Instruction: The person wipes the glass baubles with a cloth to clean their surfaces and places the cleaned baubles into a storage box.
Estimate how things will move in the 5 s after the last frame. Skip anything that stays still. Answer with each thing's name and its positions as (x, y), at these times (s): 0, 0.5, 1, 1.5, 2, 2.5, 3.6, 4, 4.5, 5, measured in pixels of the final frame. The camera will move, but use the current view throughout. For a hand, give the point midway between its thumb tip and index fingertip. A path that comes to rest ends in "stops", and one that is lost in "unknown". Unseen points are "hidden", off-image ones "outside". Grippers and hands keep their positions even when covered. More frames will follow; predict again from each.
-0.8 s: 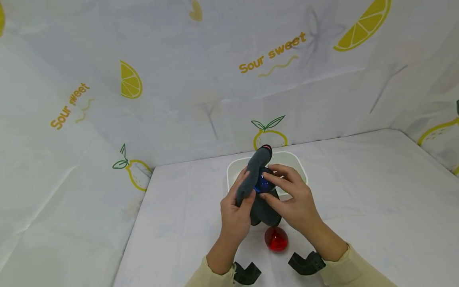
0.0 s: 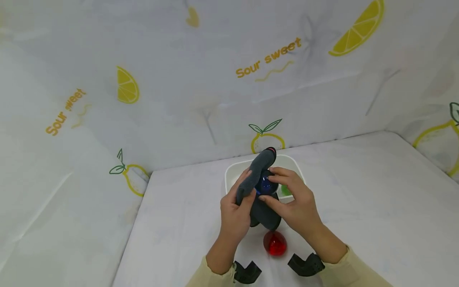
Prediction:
dark gray cloth: (254, 180) (246, 177) stops
blue glass bauble: (267, 183) (258, 180) (259, 178) (256, 178) (258, 179) (263, 176) (262, 176) stops
left hand: (259, 182) (253, 177) (250, 176) (246, 175) (250, 176) stops
right hand: (271, 189) (260, 182) (267, 182) (263, 185) (265, 184) (269, 179) (270, 178) (266, 182) stops

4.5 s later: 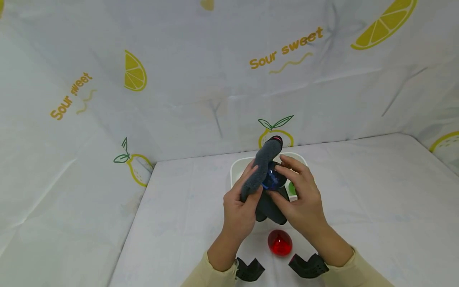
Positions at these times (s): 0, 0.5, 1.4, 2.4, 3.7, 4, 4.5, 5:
right hand: (278, 179) (279, 180) (279, 181) (285, 177) (289, 170) (277, 180) stops

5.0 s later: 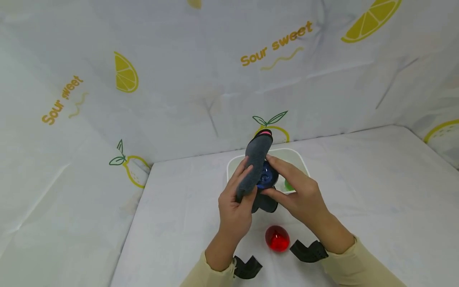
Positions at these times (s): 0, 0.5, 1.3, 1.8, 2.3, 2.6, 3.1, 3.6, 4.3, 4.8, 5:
dark gray cloth: (255, 169) (253, 169) (255, 172) (248, 177) (212, 170) (204, 173) (183, 177) (197, 185) stops
blue glass bauble: (267, 175) (260, 173) (265, 174) (270, 175) (277, 174) (277, 176) (267, 182) (260, 186) (258, 195) stops
left hand: (260, 176) (258, 175) (262, 175) (242, 166) (203, 160) (191, 163) (173, 167) (194, 169) stops
right hand: (272, 178) (273, 176) (272, 175) (273, 173) (280, 166) (281, 168) (272, 175) (269, 182) (276, 178) (280, 240) (280, 242)

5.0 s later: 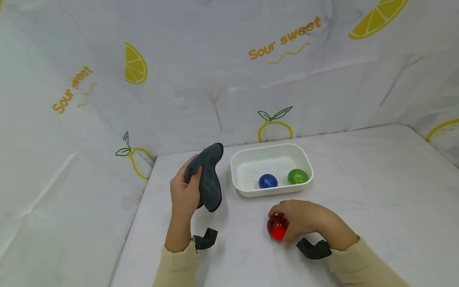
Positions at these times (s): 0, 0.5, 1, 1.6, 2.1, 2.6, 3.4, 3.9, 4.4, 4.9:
dark gray cloth: (207, 175) (207, 174) (218, 168) (257, 172) (260, 169) (259, 167) (259, 166) (260, 167) (256, 169) (254, 168)
red glass bauble: (278, 227) (272, 202) (271, 178) (270, 170) (271, 168) (271, 171) (271, 167) (271, 170) (272, 165) (268, 168)
left hand: (204, 160) (202, 160) (208, 157) (260, 164) (265, 167) (267, 168) (266, 167) (266, 166) (264, 166) (260, 169)
right hand: (283, 234) (275, 206) (274, 182) (279, 173) (279, 165) (272, 173) (276, 170) stops

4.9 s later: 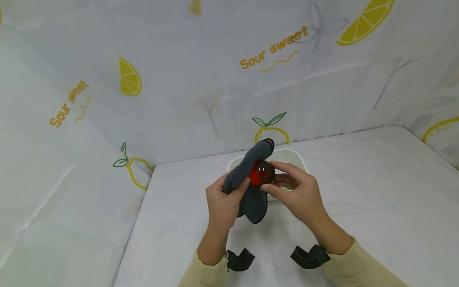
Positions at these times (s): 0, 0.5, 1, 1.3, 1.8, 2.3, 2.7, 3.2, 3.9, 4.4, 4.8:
right hand: (272, 178) (265, 184) (274, 177) (276, 169) (274, 173) (275, 172) (277, 175) (278, 173) (268, 183) (270, 178) (268, 179)

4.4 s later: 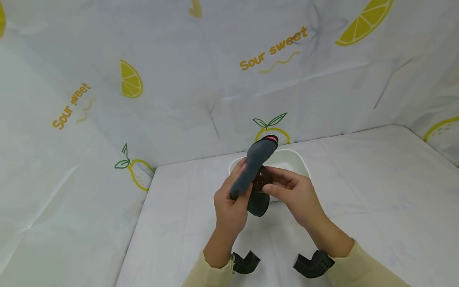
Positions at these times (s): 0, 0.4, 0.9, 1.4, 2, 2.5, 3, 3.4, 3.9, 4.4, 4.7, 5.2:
red glass bauble: (263, 179) (264, 177) (266, 176) (270, 181) (264, 180) (266, 177) (268, 181) (270, 179) (271, 179) (267, 182) (268, 180) (272, 169)
left hand: (255, 173) (257, 173) (258, 173) (264, 178) (258, 174) (257, 175) (260, 175) stops
right hand: (270, 178) (268, 179) (271, 179) (275, 176) (269, 179) (274, 180) (268, 182) (271, 181) (274, 175) (267, 180) (269, 182) (281, 169)

